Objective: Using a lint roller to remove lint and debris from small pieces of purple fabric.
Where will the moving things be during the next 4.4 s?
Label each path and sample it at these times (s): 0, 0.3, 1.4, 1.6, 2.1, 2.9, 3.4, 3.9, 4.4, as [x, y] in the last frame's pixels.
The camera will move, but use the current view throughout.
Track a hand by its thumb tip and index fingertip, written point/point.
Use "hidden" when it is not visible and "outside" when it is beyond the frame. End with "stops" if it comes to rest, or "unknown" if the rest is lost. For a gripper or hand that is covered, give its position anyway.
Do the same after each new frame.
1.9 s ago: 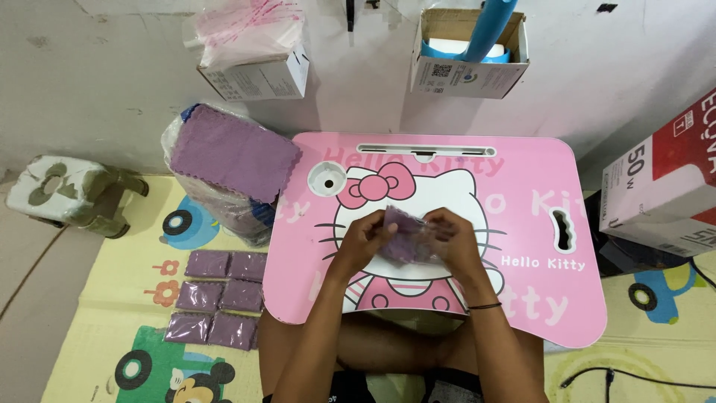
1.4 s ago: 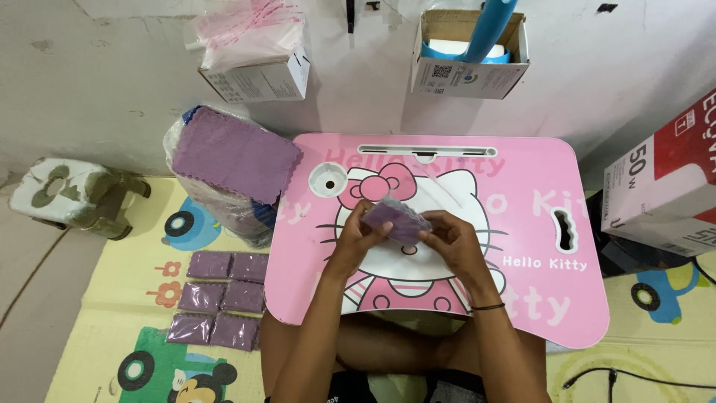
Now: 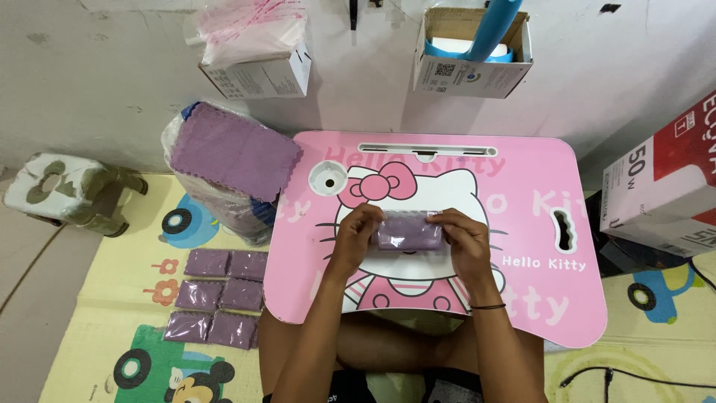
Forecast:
purple cloth in clear plastic packet: [408, 231] [408, 226] [425, 218] [419, 238] [406, 219] [411, 217] [381, 213] [234, 241] [199, 271]
left hand: [376, 217]/[384, 218] [389, 229]/[392, 212] [402, 227]/[401, 222] [394, 225]/[389, 197] [380, 216]/[386, 210] [385, 217]/[388, 206] [355, 217]/[357, 201] [206, 255]/[201, 240] [175, 285]/[171, 273]
right hand: [447, 226]/[429, 218] [432, 223]/[428, 211] [428, 230]/[452, 189] [429, 241]/[431, 201] [424, 228]/[420, 210] [431, 222]/[424, 210] [437, 217]/[427, 204] [428, 221]/[421, 212] [430, 216]/[422, 211]

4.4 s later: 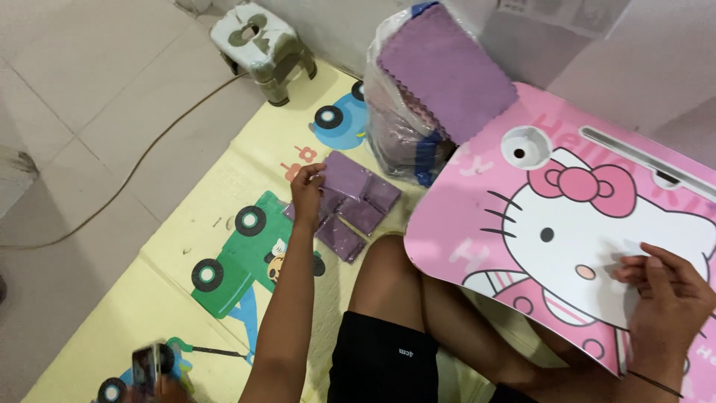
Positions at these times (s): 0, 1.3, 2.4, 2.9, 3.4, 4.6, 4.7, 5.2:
purple cloth in clear plastic packet: [345, 176] [327, 192] [328, 191] [326, 190] [326, 189] [320, 190] stops
left hand: [321, 177]/[323, 165] [336, 204]/[332, 188] [336, 206]/[335, 183] [339, 203]/[337, 187] [340, 202]/[336, 189] [360, 148]/[352, 127] [372, 114]/[370, 95] [444, 82]/[456, 74]
right hand: [649, 257]/[641, 246] [659, 262]/[652, 249] [662, 262]/[654, 249] [663, 262]/[656, 250] stops

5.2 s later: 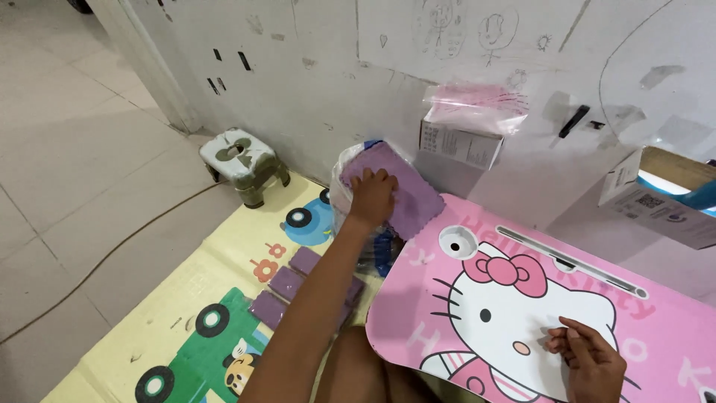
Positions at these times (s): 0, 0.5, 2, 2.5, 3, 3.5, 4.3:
purple cloth with scalloped edges: [397, 190] [394, 190] [530, 345] [520, 337] [529, 340] stops
blue-handled lint roller: [682, 190] [682, 190] [682, 190] [682, 190] [682, 190] [713, 182] [615, 336]
left hand: [387, 194]/[395, 188] [387, 197]/[392, 187] [551, 365]/[557, 331] [509, 312]/[501, 286] [503, 308]/[494, 278] [488, 305]/[495, 272] [499, 318]/[499, 288]
right hand: [569, 332]/[562, 321] [571, 334]/[562, 320] [616, 354]/[615, 326] [605, 354]/[603, 327] outside outside outside/[672, 347]

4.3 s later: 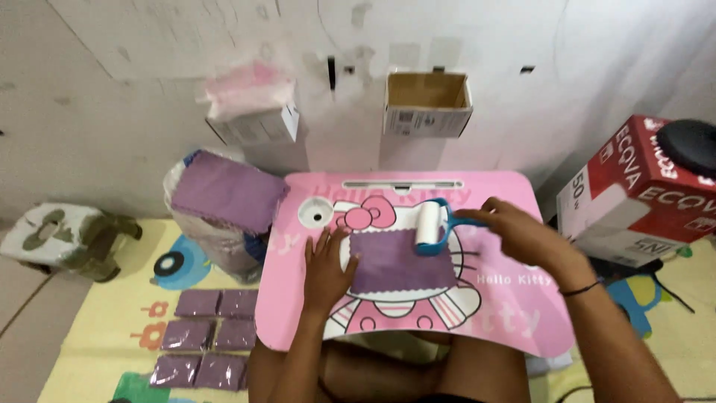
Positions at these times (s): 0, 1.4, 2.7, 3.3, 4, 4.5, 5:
blue-handled lint roller: [441, 225] [387, 238] [365, 237] [453, 233] [363, 239] [357, 240] [453, 238]
left hand: [358, 258]/[348, 234] [344, 253]/[339, 232] [333, 248]/[339, 228] [349, 255]/[352, 237] [331, 249]/[335, 229] [327, 247]/[333, 229] [342, 255]/[349, 233]
right hand: [504, 236]/[458, 216] [391, 233]/[384, 217] [377, 236]/[383, 241] [462, 230]/[478, 235] [365, 233]/[381, 238] [370, 238]/[375, 244] [464, 234]/[491, 240]

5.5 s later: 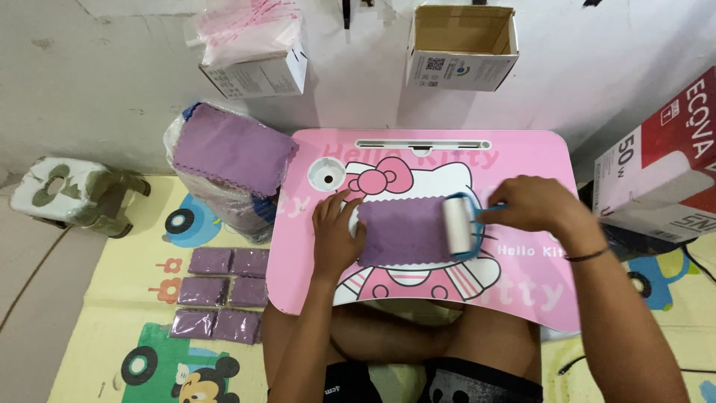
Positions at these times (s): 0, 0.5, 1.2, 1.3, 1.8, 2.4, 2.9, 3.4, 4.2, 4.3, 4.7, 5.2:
blue-handled lint roller: [469, 223] [382, 229] [423, 226] [452, 225] [455, 239] [370, 247] [460, 247] [367, 250] [481, 225] [475, 219] [455, 224] [462, 258]
left hand: [360, 224]/[362, 202] [346, 209]/[352, 200] [356, 221]/[358, 211] [356, 224]/[360, 212] [357, 223]/[360, 212] [331, 221]/[349, 208] [362, 219]/[361, 211] [331, 206]/[348, 206] [369, 225]/[367, 213] stops
right hand: [474, 219]/[498, 222] [396, 228]/[408, 233] [450, 226]/[457, 233] [480, 224]/[487, 232] [461, 237]/[474, 232] [384, 249]/[395, 254] [476, 251]/[507, 254] [388, 253]/[393, 256] [501, 252]/[505, 212] [490, 255]/[494, 213] [456, 260]/[464, 228] [468, 287]/[469, 261]

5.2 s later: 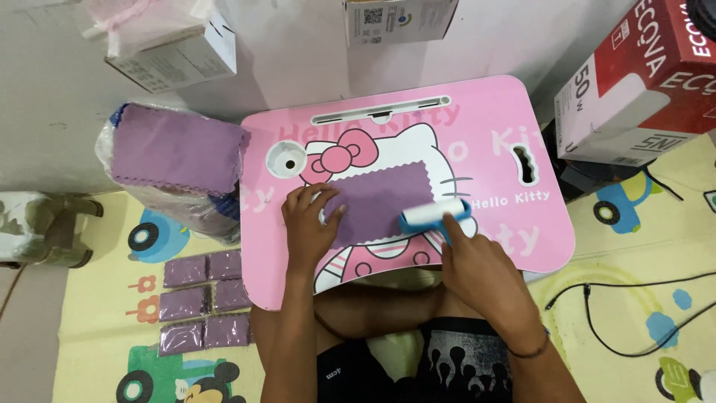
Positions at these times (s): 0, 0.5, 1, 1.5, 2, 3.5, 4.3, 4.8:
blue-handled lint roller: [436, 221] [419, 166] [451, 187] [360, 180] [331, 189] [363, 204] [399, 197] [421, 211]
left hand: [344, 209]/[339, 194] [359, 217]/[339, 191] [353, 215]/[337, 189] [320, 201]/[313, 180] [285, 199]/[291, 186] [310, 195]/[321, 189] [310, 195]/[326, 199] [309, 192]/[327, 193]
right hand: [446, 249]/[444, 222] [428, 198]/[426, 168] [483, 202]/[452, 177] [388, 174]/[362, 166] [361, 180]/[334, 176] [394, 201]/[365, 195] [436, 193]/[405, 185] [462, 201]/[420, 201]

